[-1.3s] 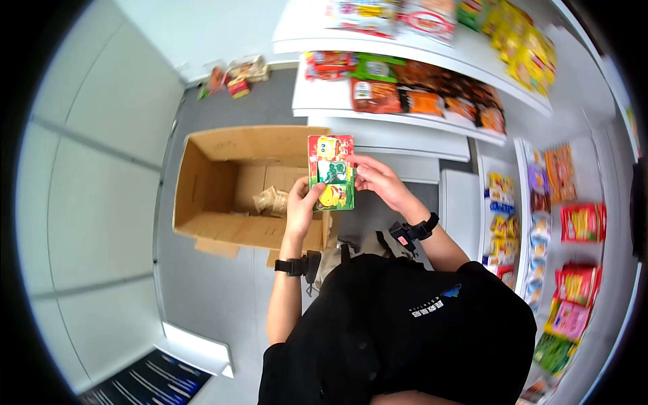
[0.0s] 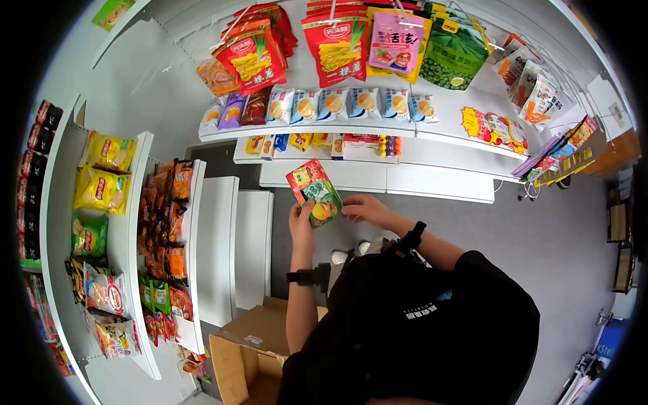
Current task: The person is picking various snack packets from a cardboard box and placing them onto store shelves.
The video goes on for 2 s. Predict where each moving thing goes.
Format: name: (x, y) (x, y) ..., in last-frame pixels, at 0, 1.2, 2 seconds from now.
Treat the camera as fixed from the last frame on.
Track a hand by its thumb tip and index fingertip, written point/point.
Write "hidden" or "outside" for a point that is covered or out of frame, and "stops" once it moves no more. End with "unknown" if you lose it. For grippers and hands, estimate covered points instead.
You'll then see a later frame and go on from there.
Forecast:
red and green snack packet: (314, 192) (299, 201) (331, 148)
left hand: (309, 202)/(309, 201) (286, 217)/(289, 216) (266, 281)/(271, 279)
right hand: (345, 209)/(341, 207) (324, 210)/(325, 212) (336, 146)/(336, 153)

